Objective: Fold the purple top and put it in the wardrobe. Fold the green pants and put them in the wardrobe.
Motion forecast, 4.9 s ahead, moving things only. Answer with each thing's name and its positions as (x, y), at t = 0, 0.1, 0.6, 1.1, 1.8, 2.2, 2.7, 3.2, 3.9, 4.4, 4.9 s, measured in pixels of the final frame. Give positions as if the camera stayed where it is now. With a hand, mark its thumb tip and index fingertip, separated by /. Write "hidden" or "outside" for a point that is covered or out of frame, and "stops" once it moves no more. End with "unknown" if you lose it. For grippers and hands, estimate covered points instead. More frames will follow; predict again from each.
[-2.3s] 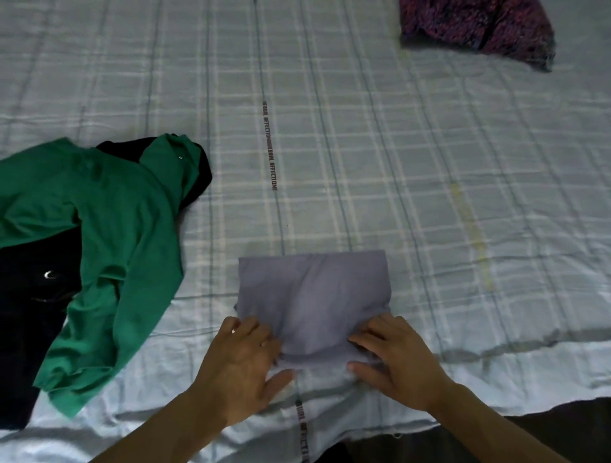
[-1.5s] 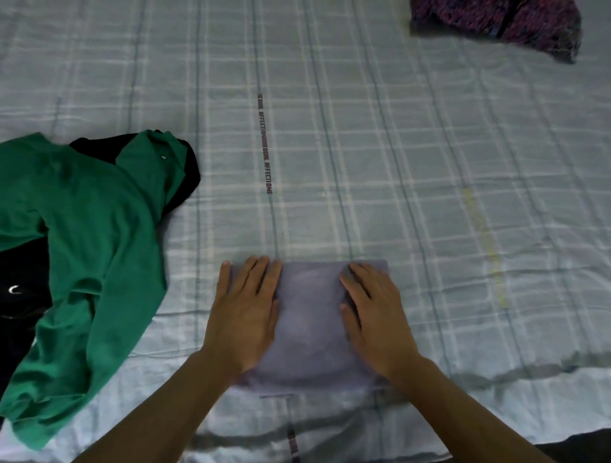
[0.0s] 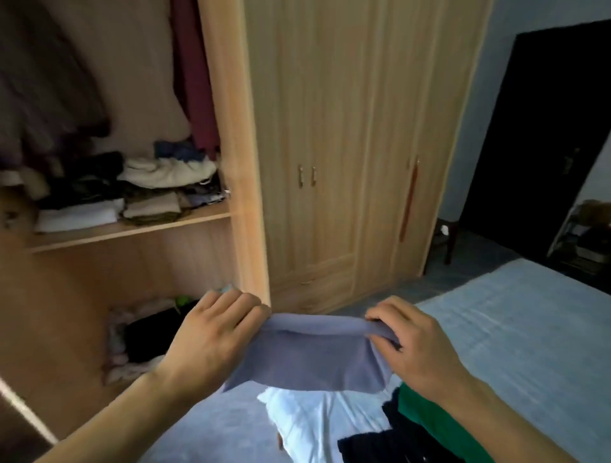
purple top: (313, 351) (279, 333) (119, 286) (88, 228) (132, 182) (134, 178) (130, 175) (145, 194) (144, 195) (130, 187) hidden
left hand: (255, 325)/(260, 317) (223, 310)/(231, 300) (45, 264)/(58, 256) (34, 228)/(51, 218) (93, 178)/(100, 173) (104, 178)/(108, 172) (106, 173)/(111, 172) (142, 189)/(143, 192) (145, 188)/(148, 190) (171, 193)/(186, 194) (198, 214)/(221, 217)
right hand: (377, 330)/(371, 326) (345, 307)/(338, 301) (199, 248)/(187, 243) (152, 211)/(143, 210) (167, 171)/(161, 170) (165, 169)/(161, 168) (158, 164)/(154, 163) (146, 191)/(151, 190) (150, 191)/(160, 191) (178, 197)/(193, 196) (205, 217)/(225, 218)

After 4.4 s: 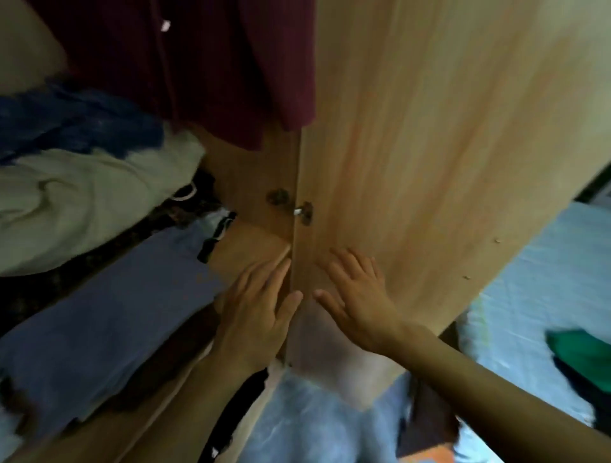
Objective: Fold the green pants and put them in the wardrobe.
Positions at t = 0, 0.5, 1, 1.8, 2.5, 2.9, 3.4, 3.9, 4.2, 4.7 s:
green pants: (582, 355) (582, 355) (582, 355) (582, 355) (582, 355) (582, 355) (582, 355) (582, 355) (582, 355) outside
left hand: (298, 287)/(289, 261) (575, 360)/(517, 315) outside outside outside outside outside outside outside outside
right hand: (317, 289)/(318, 262) (580, 355)/(556, 319) outside outside outside outside outside outside outside outside

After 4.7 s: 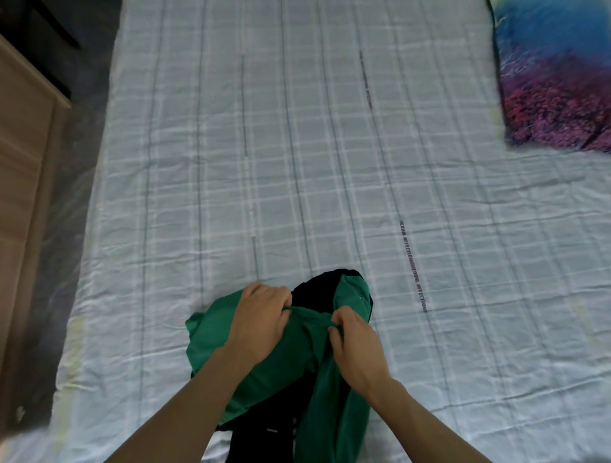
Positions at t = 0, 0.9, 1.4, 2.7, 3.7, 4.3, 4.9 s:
green pants: (304, 351) (374, 412) outside outside outside (318, 403) (318, 403)
left hand: (284, 311)/(286, 312) outside outside unknown
right hand: (334, 328)/(333, 330) outside unknown

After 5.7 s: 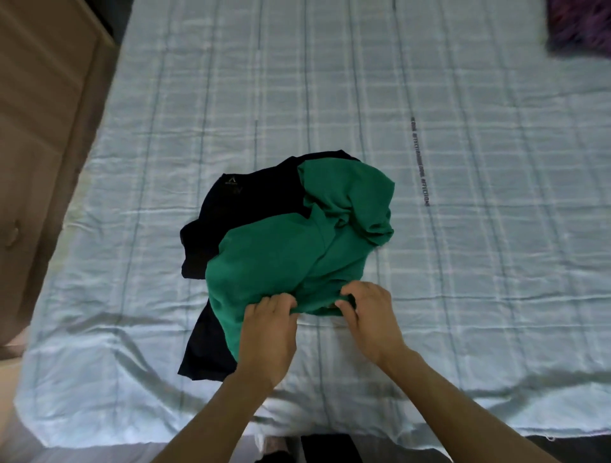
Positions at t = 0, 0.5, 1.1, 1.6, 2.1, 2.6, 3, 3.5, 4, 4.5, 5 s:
green pants: (298, 250) (309, 385) outside hidden hidden hidden hidden hidden hidden hidden hidden
left hand: (294, 315)/(295, 316) (231, 373)/(240, 372) unknown
right hand: (338, 299)/(340, 297) (395, 383)/(375, 349) unknown

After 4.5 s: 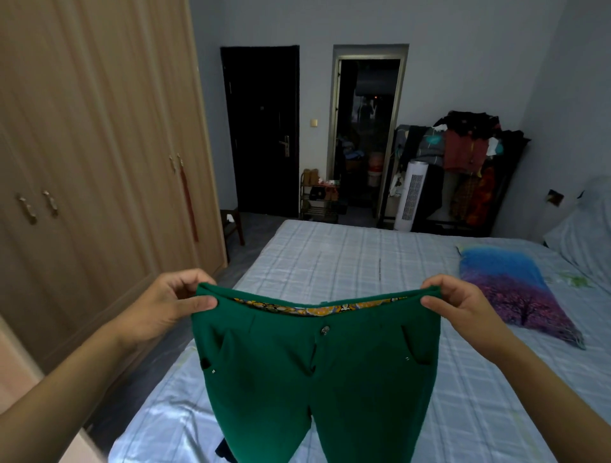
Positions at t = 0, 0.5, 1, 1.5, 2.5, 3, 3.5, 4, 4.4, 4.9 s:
green pants: (317, 380) (316, 374) (323, 385) (320, 368) (418, 346) (426, 308) (428, 214) (417, 392) (417, 433) (396, 399)
left hand: (219, 303)/(215, 300) (254, 283)/(250, 283) (309, 307)/(317, 303) (287, 347)/(252, 281) (382, 265)/(389, 248) (401, 246)/(408, 236) (399, 169)/(401, 160) (394, 391)/(396, 385) (394, 429)/(393, 420) (367, 352)/(358, 340)
right hand: (420, 298)/(419, 295) (374, 289)/(379, 289) (314, 309)/(316, 301) (344, 305)/(336, 295) (474, 251)/(474, 229) (471, 250)/(470, 244) (481, 163)/(484, 156) (467, 397)/(464, 391) (464, 423)/(462, 421) (431, 352)/(434, 345)

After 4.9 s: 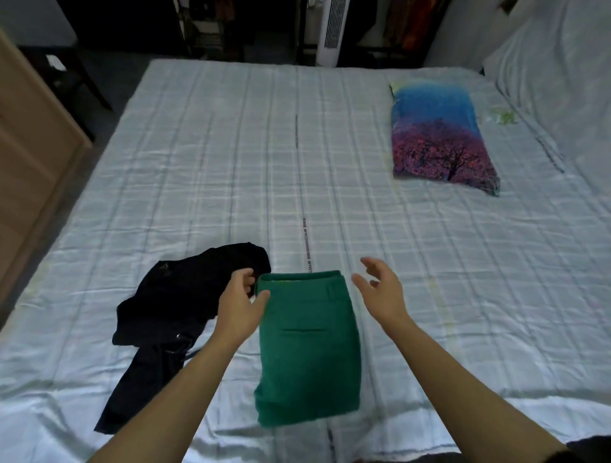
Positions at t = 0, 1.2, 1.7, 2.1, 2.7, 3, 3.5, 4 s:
green pants: (308, 347) (304, 343) (303, 365) (301, 336) (298, 340) (297, 335) (304, 371) outside
left hand: (267, 291)/(254, 273) (268, 440)/(277, 410) (272, 407)/(276, 405) (268, 320)/(267, 316) (292, 396)/(282, 352) (270, 388)/(278, 360) (257, 362)/(254, 343) outside
right hand: (354, 274)/(359, 260) (350, 421)/(333, 397) (345, 399)/(343, 403) (332, 314)/(329, 313) (303, 385)/(309, 335) (324, 366)/(319, 348) (325, 333)/(320, 324) (97, 387)/(78, 383)

